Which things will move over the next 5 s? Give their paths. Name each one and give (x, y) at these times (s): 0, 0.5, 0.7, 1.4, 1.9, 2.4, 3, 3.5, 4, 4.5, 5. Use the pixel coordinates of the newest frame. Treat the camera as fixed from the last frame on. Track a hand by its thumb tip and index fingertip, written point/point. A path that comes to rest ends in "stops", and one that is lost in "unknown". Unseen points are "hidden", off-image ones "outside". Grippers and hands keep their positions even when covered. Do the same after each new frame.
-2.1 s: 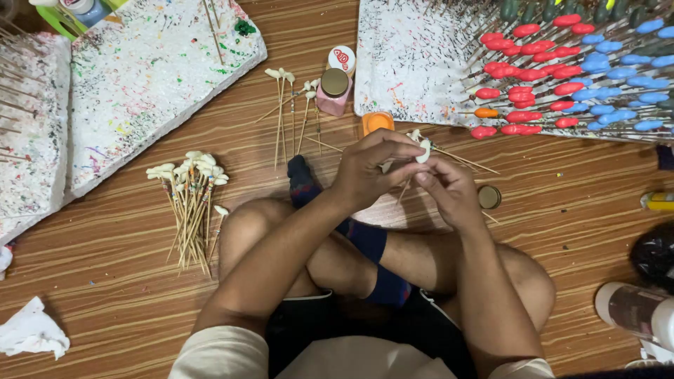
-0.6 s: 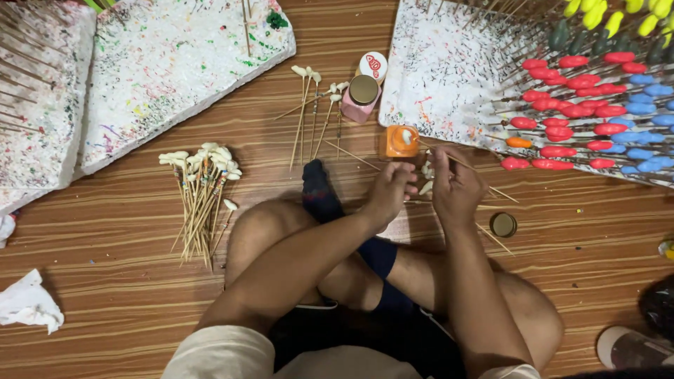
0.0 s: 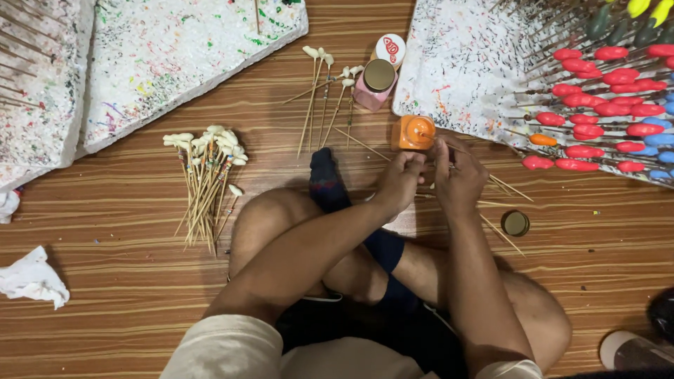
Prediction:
left hand: (422, 159)/(424, 159) (424, 160)/(426, 160) (426, 155)/(429, 155) (433, 154)/(436, 149) (427, 163)/(430, 165) (408, 152)/(410, 119) stops
right hand: (441, 141)/(438, 141) (444, 142)/(437, 142) (449, 146)/(439, 147) (455, 184)/(451, 178) (437, 168)/(433, 151) (436, 171)/(429, 156) (436, 170)/(429, 155) (438, 166)/(435, 153) (441, 167)/(438, 154) (434, 168)/(430, 155) (432, 167)/(429, 155)

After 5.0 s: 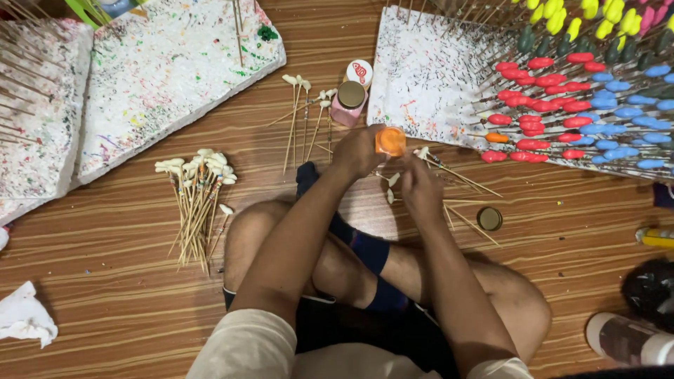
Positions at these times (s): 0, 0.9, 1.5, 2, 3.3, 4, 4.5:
skewer with small figure, painted orange: (403, 156) (403, 154) (404, 154) (414, 149) (401, 153) (404, 148) (418, 144)
left hand: (383, 158)/(381, 129) (382, 157)/(382, 129) (382, 157)/(381, 128) (384, 159)/(382, 130) (383, 158)/(380, 127) (380, 156)/(378, 125) (395, 162)/(395, 149)
right hand: (406, 169)/(402, 158) (406, 169)/(401, 155) (407, 170)/(402, 158) (418, 167)/(415, 155) (407, 173)/(401, 158) (411, 169)/(406, 150) (421, 161)/(420, 147)

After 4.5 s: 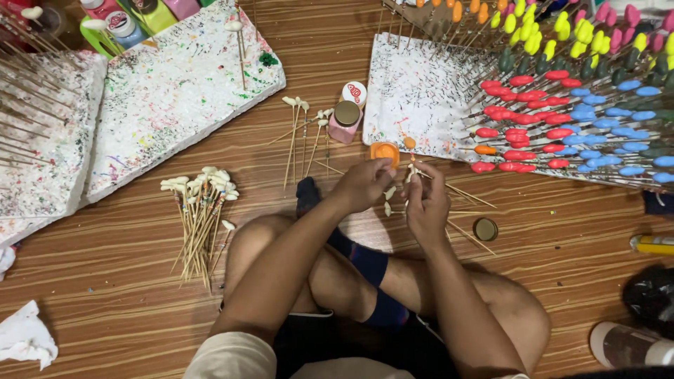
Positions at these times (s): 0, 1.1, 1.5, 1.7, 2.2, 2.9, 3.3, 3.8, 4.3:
skewer with small figure, painted orange: (412, 160) (405, 152) (384, 128) (388, 127) (397, 135) (392, 134) (390, 132) (384, 122) (371, 117)
open jar of orange paint: (384, 155) (376, 144) stops
skewer with white figure: hidden hidden (429, 204) (429, 202) (435, 180) (440, 178) (438, 173) (458, 182) (441, 177)
left hand: (390, 177)/(391, 165) (406, 159)/(409, 153) (380, 139)/(387, 136) (378, 139)/(389, 137) (386, 141)/(397, 140) (383, 138)/(394, 136) (380, 138)/(391, 134) (371, 135)/(386, 128) (363, 125)/(376, 117)
right hand: (415, 177)/(414, 163) (421, 173)/(424, 158) (430, 204)/(429, 200) (424, 207)/(426, 203) (430, 184)/(433, 181) (428, 171)/(431, 171) (402, 180)/(405, 180) (421, 165)/(405, 165) (409, 163)/(399, 163)

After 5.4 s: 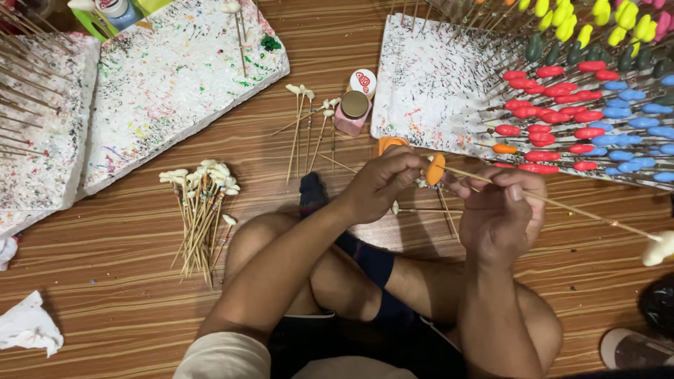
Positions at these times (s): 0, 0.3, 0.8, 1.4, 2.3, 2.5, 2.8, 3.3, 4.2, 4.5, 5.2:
skewer with small figure, painted orange: (431, 169) (431, 171) (429, 172) (398, 138) (419, 159) (424, 167) (424, 169) (425, 170) (377, 98) (369, 88) (383, 91)
skewer with white figure: (550, 202) (549, 204) (548, 202) (460, 175) (508, 175) (513, 181) (513, 180) (513, 180) (468, 140) (471, 128) (461, 122)
left hand: (416, 170)/(431, 175) (414, 172)/(429, 176) (415, 171)/(428, 178) (387, 145)/(403, 144) (406, 163)/(423, 160) (411, 170)/(425, 170) (413, 173)/(427, 174) (413, 173)/(426, 175) (371, 124)/(381, 104) (363, 115)/(366, 102) (377, 119)/(379, 105)
right hand: (521, 186)/(502, 182) (516, 186)/(500, 181) (518, 181)/(501, 177) (424, 158)/(415, 157) (500, 168)/(487, 158) (510, 177)/(497, 169) (504, 174)/(491, 169) (504, 173)/(490, 166) (434, 141)/(435, 144) (440, 128)/(442, 131) (434, 127)/(435, 134)

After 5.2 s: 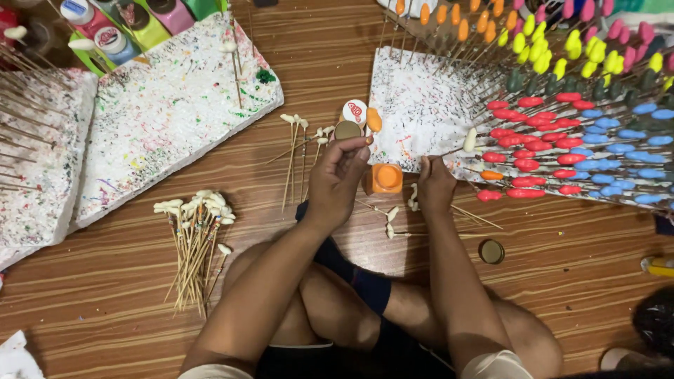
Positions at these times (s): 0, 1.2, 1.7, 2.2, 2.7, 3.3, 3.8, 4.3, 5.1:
skewer with small figure, painted orange: (372, 131) (420, 77) (445, 34) (442, 38) (444, 35) (442, 41) (441, 40) (449, 52) (449, 52)
open jar of orange paint: (384, 179) (384, 179) (384, 179) (384, 179) (384, 179) (384, 179) (384, 179) (384, 179) (396, 148)
skewer with white figure: (449, 153) (451, 150) (445, 155) (442, 156) (444, 158) (443, 157) (445, 156) (452, 146) (448, 119)
left hand: (368, 156)/(369, 143) (417, 87)/(419, 82) (442, 39)/(445, 33) (439, 45)/(443, 39) (439, 41)/(445, 35) (439, 44)/(443, 40) (438, 46)/(441, 41) (426, 73)/(428, 64) (390, 155)/(395, 136)
right hand: (423, 157)/(425, 163) (409, 172)/(433, 154) (408, 160)/(434, 142) (408, 160)/(434, 143) (410, 161)/(434, 145) (409, 161)/(433, 145) (409, 159)/(434, 143) (416, 160)/(436, 142) (428, 159)/(439, 143)

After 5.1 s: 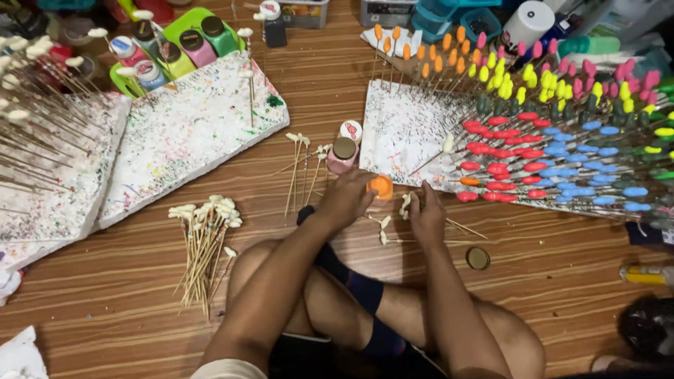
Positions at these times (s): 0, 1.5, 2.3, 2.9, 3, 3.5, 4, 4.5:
open jar of orange paint: (380, 187) (376, 237) stops
skewer with white figure: (429, 161) (380, 192) (371, 197) (363, 192) (361, 189) (345, 178) (362, 191) (406, 225)
left hand: (372, 193)/(377, 176) (380, 195)/(383, 189) (356, 181)/(359, 175) (346, 178)/(351, 171) (345, 178)/(350, 170) (326, 170)/(329, 162) (344, 177)/(347, 173) (384, 206)/(391, 200)
right hand: (413, 197)/(423, 183) (404, 245)/(395, 239) (419, 240)/(406, 243) (406, 242)/(403, 244) (409, 239)/(405, 243) (419, 234)/(432, 236) (410, 238)/(414, 235) (410, 241)/(412, 227)

